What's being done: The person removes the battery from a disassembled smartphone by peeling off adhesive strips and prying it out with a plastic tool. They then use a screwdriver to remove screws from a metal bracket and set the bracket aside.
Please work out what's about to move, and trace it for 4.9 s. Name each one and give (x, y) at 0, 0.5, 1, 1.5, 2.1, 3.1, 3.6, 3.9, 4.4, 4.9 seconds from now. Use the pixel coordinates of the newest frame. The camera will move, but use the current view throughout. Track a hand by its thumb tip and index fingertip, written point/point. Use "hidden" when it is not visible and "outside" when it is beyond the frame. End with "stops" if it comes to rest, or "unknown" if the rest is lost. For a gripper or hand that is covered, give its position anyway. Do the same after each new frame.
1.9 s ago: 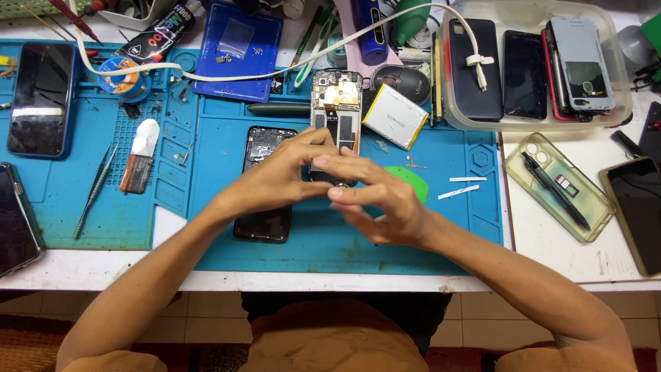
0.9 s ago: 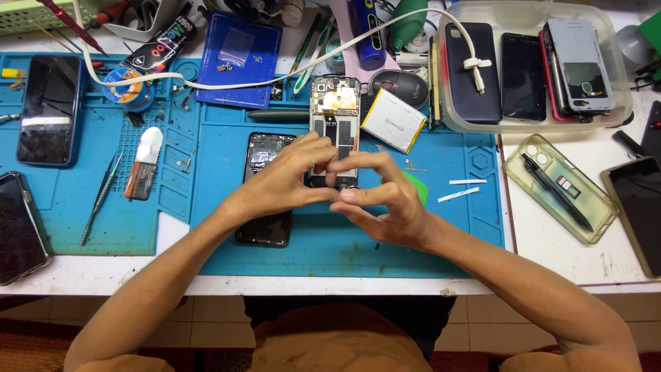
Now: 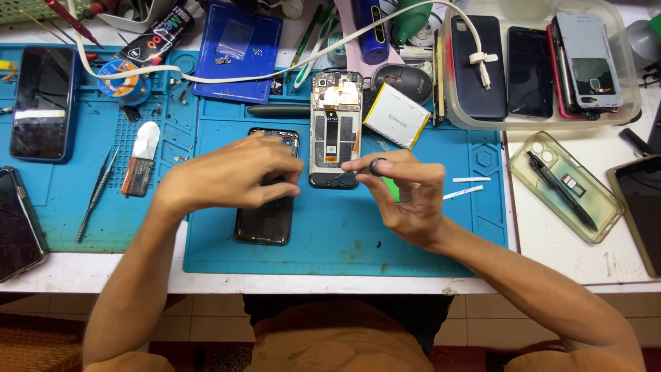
small precision screwdriver with round black cap: (370, 168) (357, 171) (340, 187) (340, 194) (341, 181) (341, 189) (373, 171) (353, 169) (343, 176) (321, 191)
left hand: (297, 195)/(290, 194) (264, 209)/(249, 210) (318, 186)/(343, 181) (334, 207)/(343, 187) (315, 182)/(324, 182) (306, 177)/(329, 159) (300, 183)/(300, 186) (262, 204)/(250, 203) (281, 157)/(286, 158) (293, 162)/(302, 165)
right hand: (361, 178)/(380, 164) (349, 181)/(362, 168) (329, 194)/(335, 193) (330, 199)/(339, 197) (343, 181)/(341, 179) (334, 195)/(342, 192) (364, 177)/(385, 168) (344, 178)/(361, 164) (336, 182)/(347, 171) (313, 199)/(319, 196)

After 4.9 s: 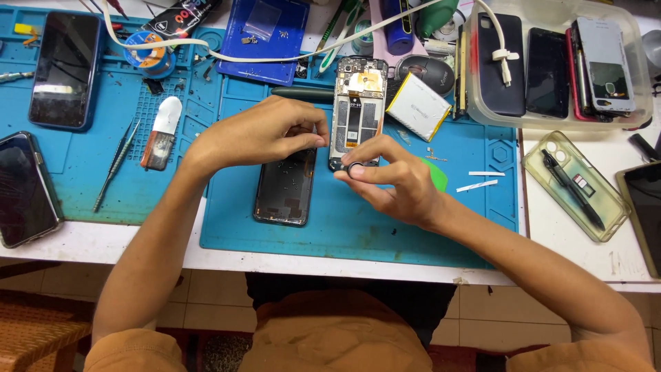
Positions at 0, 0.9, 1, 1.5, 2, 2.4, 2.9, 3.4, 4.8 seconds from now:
small precision screwdriver with round black cap: (352, 168) (329, 151) (338, 162) (336, 134) (336, 153) (350, 133) (351, 130) (349, 132) (342, 126)
left hand: (321, 141)/(329, 145) (324, 157)/(344, 158) (332, 166)/(336, 174) (335, 170)/(326, 166) (342, 187)/(339, 153) (317, 168)/(322, 153) (284, 169)/(286, 172) (297, 152)/(295, 156) (331, 173)/(326, 153)
right hand: (342, 178)/(352, 172) (324, 167)/(323, 150) (328, 171)/(337, 164) (340, 146)/(339, 133) (334, 161)/(337, 152) (351, 147)/(359, 124) (347, 141)/(356, 122) (345, 144)/(353, 125) (342, 139)/(345, 130)

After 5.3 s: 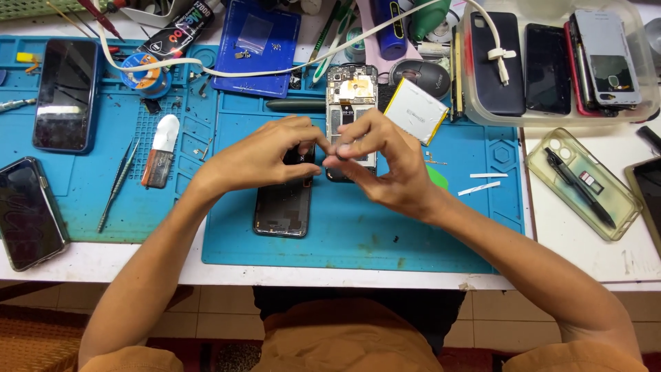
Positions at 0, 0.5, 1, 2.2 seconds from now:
small precision screwdriver with round black cap: (339, 151) (339, 147) (370, 114) hidden
left hand: (319, 171)/(326, 158) (322, 171)/(326, 161) (294, 185)/(284, 184) (330, 133)/(330, 118)
right hand: (331, 164)/(341, 153) (340, 160)/(338, 146) (369, 122)/(375, 94) (354, 180)/(358, 170)

